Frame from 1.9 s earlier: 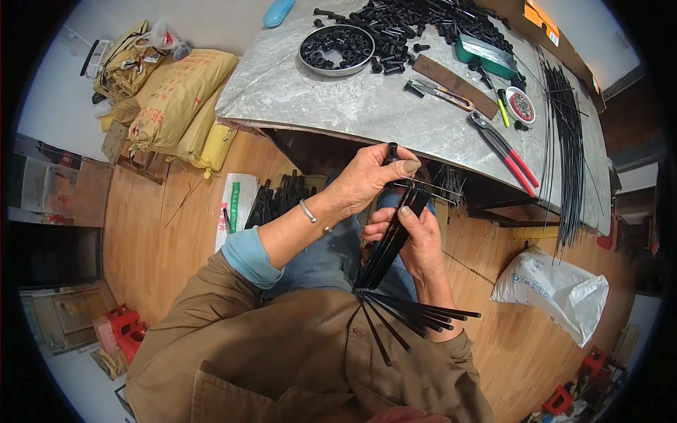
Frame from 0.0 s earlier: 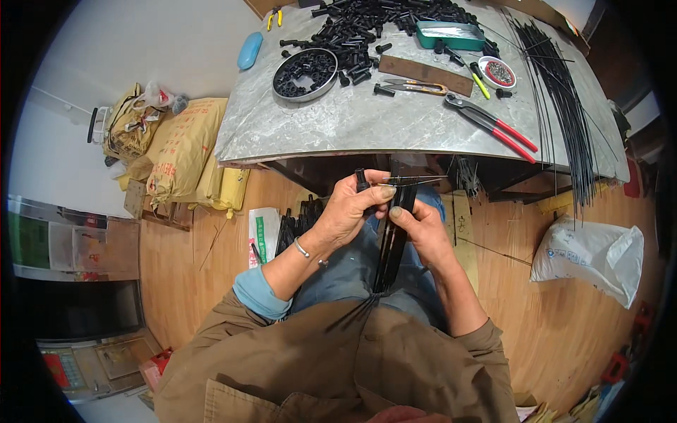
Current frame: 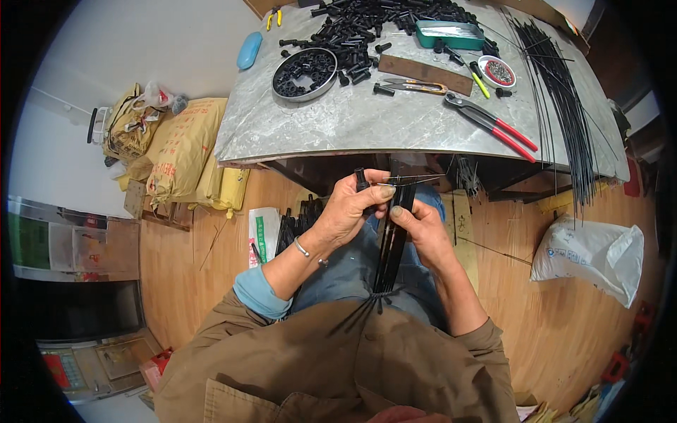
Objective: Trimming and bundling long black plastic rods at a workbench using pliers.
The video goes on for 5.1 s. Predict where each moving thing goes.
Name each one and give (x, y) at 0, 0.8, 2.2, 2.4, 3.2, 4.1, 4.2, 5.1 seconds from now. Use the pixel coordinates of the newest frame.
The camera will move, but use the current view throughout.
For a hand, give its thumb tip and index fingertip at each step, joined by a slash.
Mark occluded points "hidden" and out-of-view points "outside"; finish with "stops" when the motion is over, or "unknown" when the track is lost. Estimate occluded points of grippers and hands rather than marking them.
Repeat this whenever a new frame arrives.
bundle of long black rods: (390, 243) (388, 249) (385, 253) (386, 254) (384, 253) (384, 256) (384, 256) (388, 252)
black plastic tube sleeve: (362, 182) (359, 185) (388, 150) (390, 150) (387, 155) stops
left hand: (387, 189)/(390, 180) (384, 191)/(390, 184) (397, 149)/(405, 141) (399, 148)/(405, 140) (397, 148)/(403, 154) (396, 146)/(407, 152) (396, 146)/(407, 152) (381, 181)/(380, 175)
right hand: (391, 209)/(382, 205) (389, 216)/(378, 219) (385, 203)/(386, 197) stops

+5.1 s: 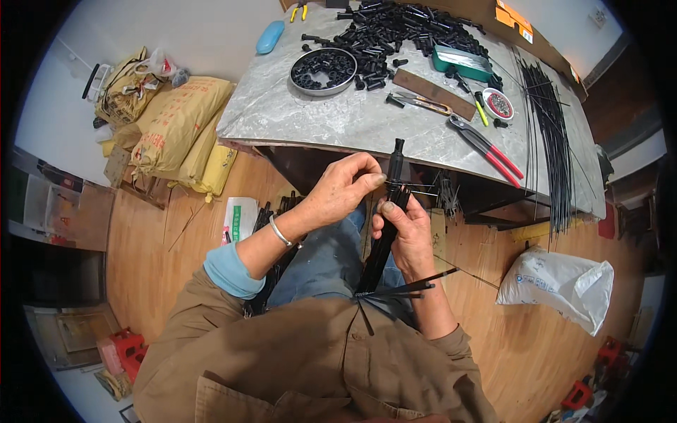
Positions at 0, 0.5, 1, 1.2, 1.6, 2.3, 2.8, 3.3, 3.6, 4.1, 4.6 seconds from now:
bundle of long black rods: (380, 250) (381, 246) (381, 247) (380, 249) (382, 251) (381, 234) (369, 216) (376, 221) (376, 223) (374, 223) (382, 221)
left hand: (383, 182)/(382, 177) (389, 198)/(393, 177) (389, 199)/(395, 178) (387, 204)/(396, 186) (387, 206)/(398, 190) (404, 256)/(411, 210) (390, 184)/(389, 170) (392, 192)/(392, 174) (390, 199)/(391, 179) (392, 196)/(393, 186) (401, 193)/(403, 174)
right hand: (386, 203)/(384, 198) (383, 206)/(396, 190) (384, 209)/(384, 209) (386, 212)/(381, 213) (393, 211)/(379, 199) (394, 193)/(395, 188) (380, 191)/(391, 173) (380, 208)/(393, 201) (385, 204)/(393, 214) (380, 205)/(391, 215) (396, 204)/(397, 210)

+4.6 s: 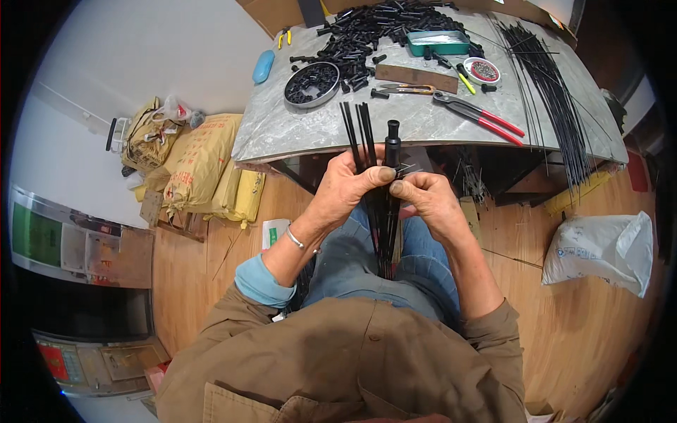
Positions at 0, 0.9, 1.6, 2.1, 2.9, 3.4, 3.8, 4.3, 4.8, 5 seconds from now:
bundle of long black rods: (381, 203) (376, 203) (374, 201) (373, 200) (376, 196) (372, 190) (378, 190) (384, 189) (372, 183) (374, 184)
black plastic tube sleeve: (392, 145) (385, 137) (379, 138) (382, 139) (385, 140) (379, 135) (388, 137) (399, 142) (382, 132) (385, 132)
red-handled pliers: (479, 116) (479, 116) (479, 116) (479, 116) (479, 116) (479, 116) (479, 116) (475, 113) (465, 153) (438, 182)
left hand: (389, 171)/(391, 155) (385, 159)/(383, 154) (380, 164)/(380, 153) (380, 166)/(382, 153) (375, 155)/(399, 164) (376, 152)/(391, 160) (386, 154)/(400, 163) (393, 164)/(409, 171) (381, 150)/(393, 160) (384, 151)/(396, 158)
right hand: (390, 185)/(396, 192) (386, 180)/(390, 186) (379, 179)/(387, 190) (382, 180)/(393, 194) (379, 174)/(389, 158) (396, 167)/(402, 169) (413, 160)/(415, 168) (481, 123)/(491, 121) (465, 173)/(477, 168) (455, 197)/(461, 182)

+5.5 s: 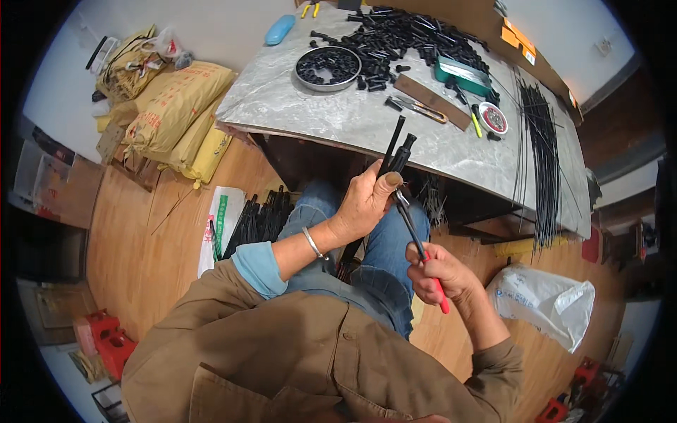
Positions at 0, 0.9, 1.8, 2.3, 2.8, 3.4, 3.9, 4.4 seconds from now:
black plastic tube sleeve: (402, 155) (401, 171) (404, 171) (406, 170) (405, 167) (394, 158) stops
red-handled pliers: (419, 247) (422, 259) (417, 259) (413, 260) (427, 240) (442, 212) (424, 224) (421, 234)
left hand: (396, 175)/(398, 180) (393, 188)/(397, 203) (391, 187)/(395, 207) (390, 184)/(399, 207) (392, 181)/(400, 203) (391, 176)/(390, 195) (400, 176)/(398, 187) (397, 170)/(394, 192)
right hand: (416, 267)/(414, 260) (425, 288)/(419, 284) (416, 273)/(401, 277) (405, 269)/(410, 286) (421, 265)/(434, 272) (465, 237)/(470, 210) (427, 246)/(443, 235) (418, 266)/(423, 247)

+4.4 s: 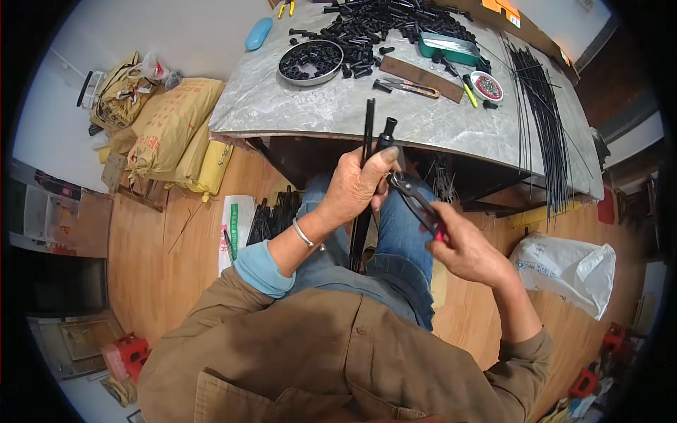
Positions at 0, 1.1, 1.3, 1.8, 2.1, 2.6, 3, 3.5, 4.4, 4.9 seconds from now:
bundle of long black rods: (365, 186) (370, 193) (376, 198) (372, 193) (364, 190) (375, 192) (371, 189) (372, 189) (371, 171) (375, 159)
black plastic tube sleeve: (385, 140) (398, 154) (407, 161) (403, 157) (391, 149) (407, 151) (403, 147) (404, 147) (392, 132) (395, 129)
red-handled pliers: (426, 215) (442, 223) (444, 247) (437, 243) (437, 210) (433, 241) (431, 242) (428, 242) (486, 76) (495, 71)
left hand: (391, 151)/(393, 174) (407, 174)/(403, 181) (414, 182)/(407, 191) (390, 169)/(403, 186) (384, 160)/(399, 178) (396, 155)/(410, 191) (392, 154)/(406, 187) (394, 154)/(406, 186) (387, 130)/(401, 164) (389, 129)/(402, 160)
right hand: (429, 248)/(432, 227) (452, 248)/(451, 239) (451, 278)/(454, 276) (453, 252)/(442, 273) (448, 245)/(444, 223) (437, 253)/(413, 249) (434, 256)/(409, 246) (424, 250)/(409, 260) (494, 88)/(498, 85) (498, 80)/(504, 82)

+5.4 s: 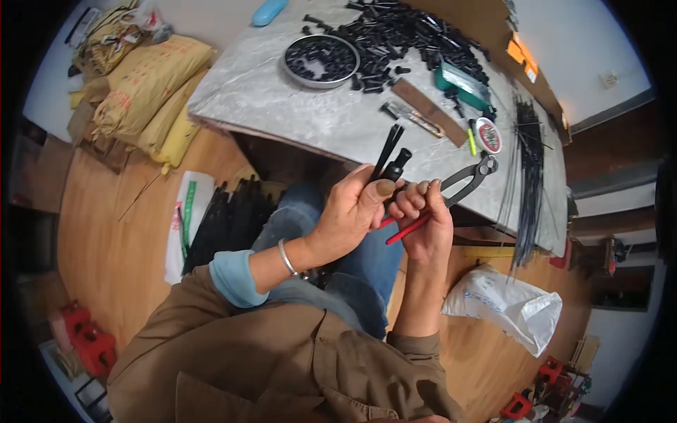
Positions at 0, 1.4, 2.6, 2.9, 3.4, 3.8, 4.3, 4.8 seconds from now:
bundle of long black rods: (360, 201) (338, 217) (352, 199) (341, 202) (335, 214) stops
black plastic tube sleeve: (395, 168) (375, 173) (381, 166) (370, 163) (370, 172) stops
red-handled pliers: (446, 196) (409, 202) (505, 122) (461, 168) (410, 204) stops
left hand: (388, 182)/(397, 184) (364, 183)/(381, 193) (373, 165)/(383, 196) (362, 168)/(377, 182) (361, 184)/(375, 190) (362, 185)/(377, 187) (361, 183)/(375, 188) (360, 184)/(374, 197)
right hand: (441, 178)/(427, 197) (384, 197)/(369, 194) (499, 129)/(502, 138) (451, 160)/(443, 166) (383, 197)/(373, 207) stops

